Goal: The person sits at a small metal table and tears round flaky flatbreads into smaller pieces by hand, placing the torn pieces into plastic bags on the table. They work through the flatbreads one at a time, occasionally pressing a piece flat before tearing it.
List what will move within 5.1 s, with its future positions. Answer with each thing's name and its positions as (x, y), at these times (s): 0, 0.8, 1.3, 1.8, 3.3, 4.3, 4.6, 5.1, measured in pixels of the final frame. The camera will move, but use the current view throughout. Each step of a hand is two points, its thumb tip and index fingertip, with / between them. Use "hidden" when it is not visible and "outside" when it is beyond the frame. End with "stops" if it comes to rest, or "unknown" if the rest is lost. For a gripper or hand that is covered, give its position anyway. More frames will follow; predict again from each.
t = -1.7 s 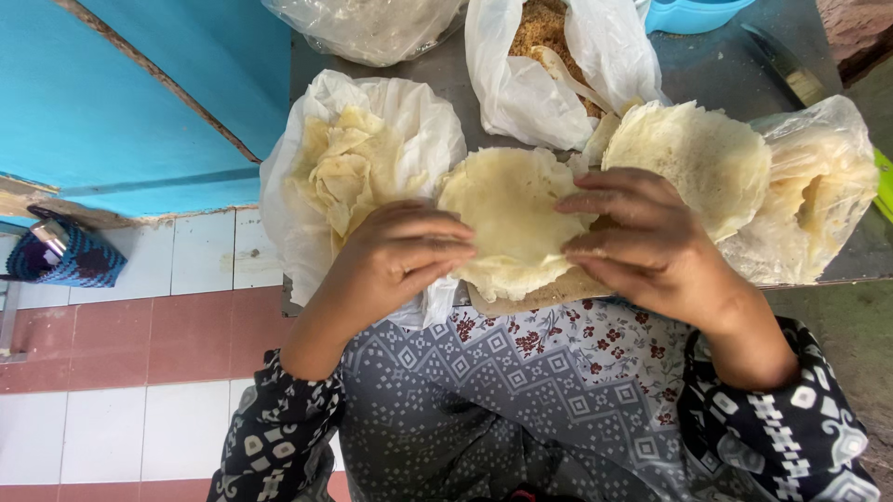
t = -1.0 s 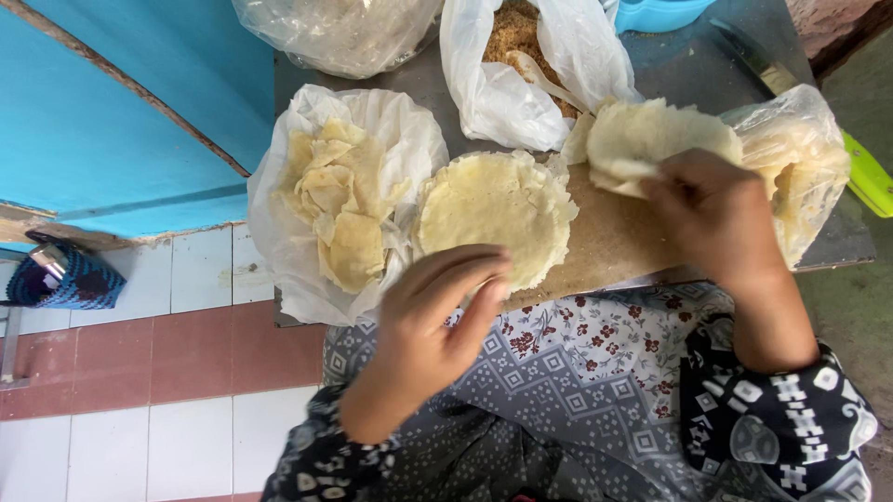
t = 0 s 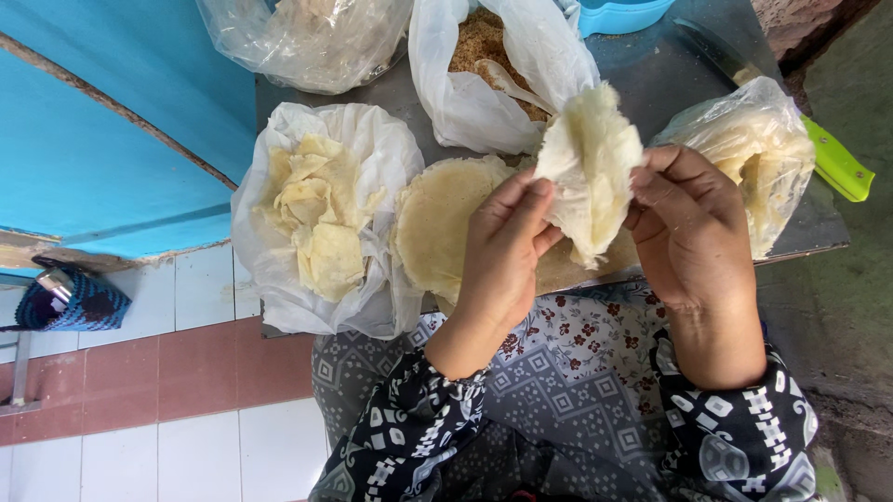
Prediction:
stack of thin round flatbreads: (590, 170) (551, 199) (547, 211) (530, 195) (532, 200) (500, 230) (499, 239) (495, 265)
left hand: (541, 188)/(558, 166) (556, 230)/(547, 179) (511, 234)/(529, 212) (427, 216)/(446, 188) (513, 248)/(532, 205) (506, 273)/(518, 240) (510, 262)/(512, 234) (508, 275)/(504, 251)
right hand: (647, 175)/(634, 162) (593, 238)/(576, 223) (581, 225)/(584, 199) (628, 168)/(625, 144) (578, 214)/(578, 188) (535, 243)/(531, 204) (539, 240)/(532, 192) (535, 253)/(531, 223)

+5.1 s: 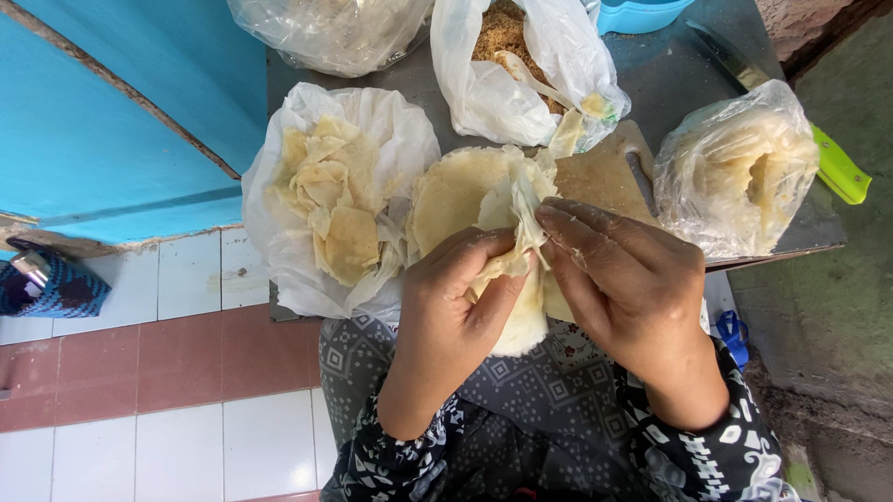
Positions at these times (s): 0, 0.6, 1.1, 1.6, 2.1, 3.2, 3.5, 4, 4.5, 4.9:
stack of thin round flatbreads: (519, 251) (525, 265) (536, 195) (571, 167) (490, 193) (574, 250) (550, 258) (523, 229) (497, 244) (507, 251)
speckled round flatbread: hidden hidden hidden hidden (734, 102) (658, 151) stops
left hand: (524, 264)/(521, 241) (519, 247)/(514, 227) (483, 200)/(485, 179) (514, 148)/(521, 139) (421, 137)/(428, 119) (581, 351)/(528, 248) (475, 247)/(506, 226) (496, 255)/(512, 269) (451, 263)/(471, 237) (508, 296)/(504, 248)
right hand: (551, 244)/(550, 213) (583, 226)/(574, 214) (641, 151)/(630, 158) (629, 164)/(635, 135) (682, 152)/(703, 119) (594, 271)/(592, 264) (602, 240)/(584, 225) (555, 282)/(537, 253) (507, 345)/(499, 291) (541, 288)/(532, 274)

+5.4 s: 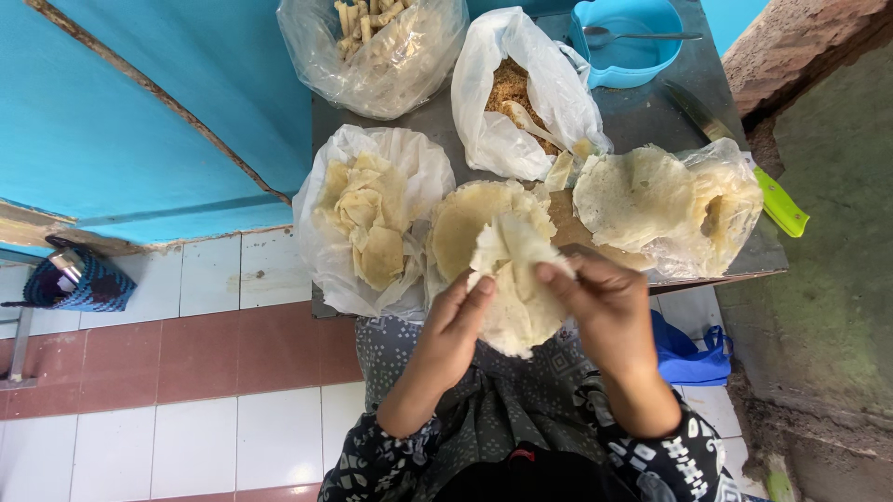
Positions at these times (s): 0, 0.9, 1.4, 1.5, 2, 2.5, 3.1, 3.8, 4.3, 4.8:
stack of thin round flatbreads: (519, 284) (644, 214) (474, 248) (466, 266) (486, 257) (493, 270) (487, 276) (503, 288) (496, 266) (494, 274)
pale yellow round flatbread: hidden (333, 223) (391, 202) stops
left hand: (486, 284)/(506, 266) (287, 234)/(288, 199) (398, 255)/(458, 236) (388, 264)/(450, 242) (488, 298)/(492, 249) (463, 288)/(467, 242) (446, 278)/(475, 260) (449, 282)/(483, 269) (411, 267)/(439, 245) (493, 294)/(493, 263)
right hand: (543, 274)/(537, 266) (688, 204)/(682, 190) (446, 313)/(445, 284) (442, 347)/(436, 298) (505, 297)/(499, 283) (510, 275)/(511, 262) (524, 269)/(524, 261) (530, 257)/(531, 242) (563, 242)/(562, 231) (534, 299)/(525, 285)

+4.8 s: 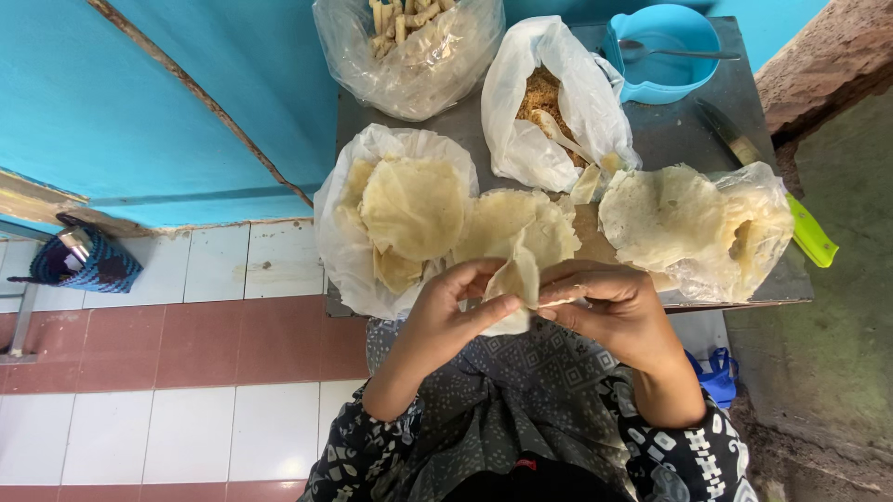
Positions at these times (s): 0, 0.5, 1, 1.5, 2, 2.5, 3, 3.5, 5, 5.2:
stack of thin round flatbreads: (513, 286) (523, 308) (519, 308) (529, 314) (524, 320) (521, 285) (354, 344) (356, 339) (364, 353) (365, 355)
thin round flatbread sheet: hidden hidden hidden hidden hidden hidden (525, 252) (513, 249) (505, 259) (505, 258)
left hand: (512, 306)/(512, 274) (487, 285)/(498, 273) (464, 293)/(481, 283) (499, 290)/(498, 290) (510, 315)/(496, 316) (470, 311)/(476, 300) (349, 312)/(363, 319) (367, 308)/(372, 301) (367, 326)/(377, 313) (367, 326)/(378, 312)
right hand: (553, 314)/(545, 300) (543, 285)/(536, 283) (569, 276)/(563, 265) (548, 297)/(540, 284) (551, 264)/(544, 262) (606, 230)/(599, 227) (569, 237)/(550, 227) (527, 221)/(532, 210) (478, 232)/(471, 217) (482, 228)/(478, 216)

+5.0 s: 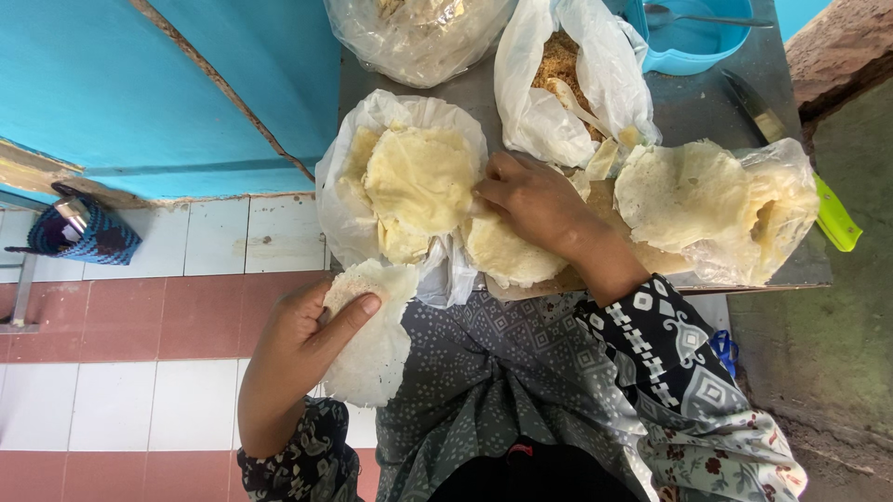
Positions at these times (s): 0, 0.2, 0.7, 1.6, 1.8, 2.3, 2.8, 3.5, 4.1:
stack of thin round flatbreads: (368, 332) (371, 335) (394, 323) (519, 225) (522, 223) (519, 220) (528, 222) stops
pale yellow round flatbread: (420, 179) (420, 179) (420, 179) (420, 179) (420, 179) (420, 179) (421, 166) (594, 153) (524, 215)
left hand: (371, 303)/(381, 290) (371, 304)/(382, 290) (406, 289)/(411, 272) (489, 267)/(494, 247) (498, 272)/(505, 247) (557, 295)/(521, 236) (543, 282)/(544, 226) (507, 237)/(510, 206) (485, 194)/(501, 212)
right hand: (486, 209)/(480, 193) (490, 204)/(487, 191) (505, 191)/(490, 174) (561, 252)/(542, 234) (570, 245)/(550, 232) (518, 231)/(497, 196) (421, 221)/(418, 202) (582, 154)/(584, 143) (553, 183)/(543, 182)

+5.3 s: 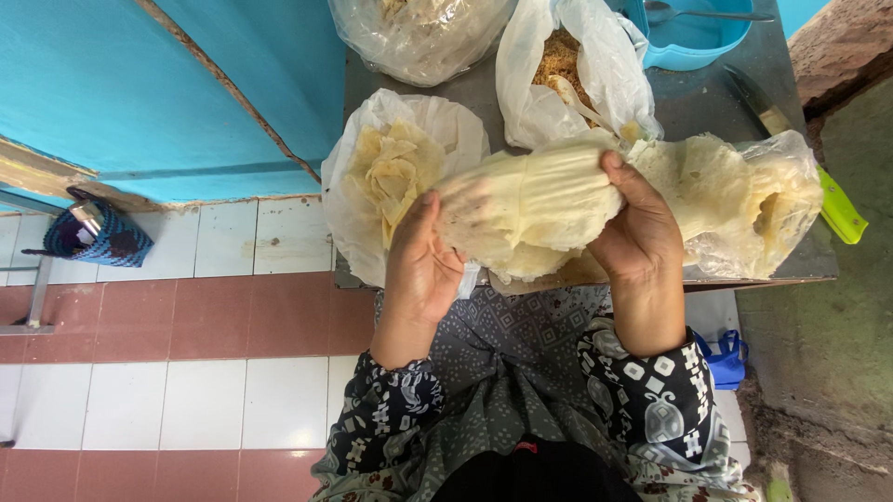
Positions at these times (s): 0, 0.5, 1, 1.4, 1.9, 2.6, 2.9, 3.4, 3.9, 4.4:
pale yellow round flatbread: (530, 202) (668, 162) (684, 169) (695, 170) (695, 170) (706, 159) (647, 186) (544, 239) (533, 246) (547, 244)
thin round flatbread sheet: hidden (430, 181) (567, 231) (539, 240) (529, 221) (541, 222) (538, 213) stops
left hand: (427, 200)/(449, 188) (343, 170)/(364, 148) (546, 207)/(553, 193) (504, 203)/(506, 186) (495, 172)/(494, 169) (550, 235)/(535, 178) (555, 212)/(553, 163) (539, 232)/(558, 185) (509, 219)/(516, 206) (546, 277)/(546, 232)
right hand: (613, 160)/(602, 150) (735, 137)/(730, 134) (630, 201)/(635, 174) (561, 209)/(558, 205) (554, 183)/(556, 171) (742, 139)/(749, 138) (694, 148)/(696, 136) (550, 214)/(552, 180) (547, 254)/(560, 234) (556, 241)/(562, 232)

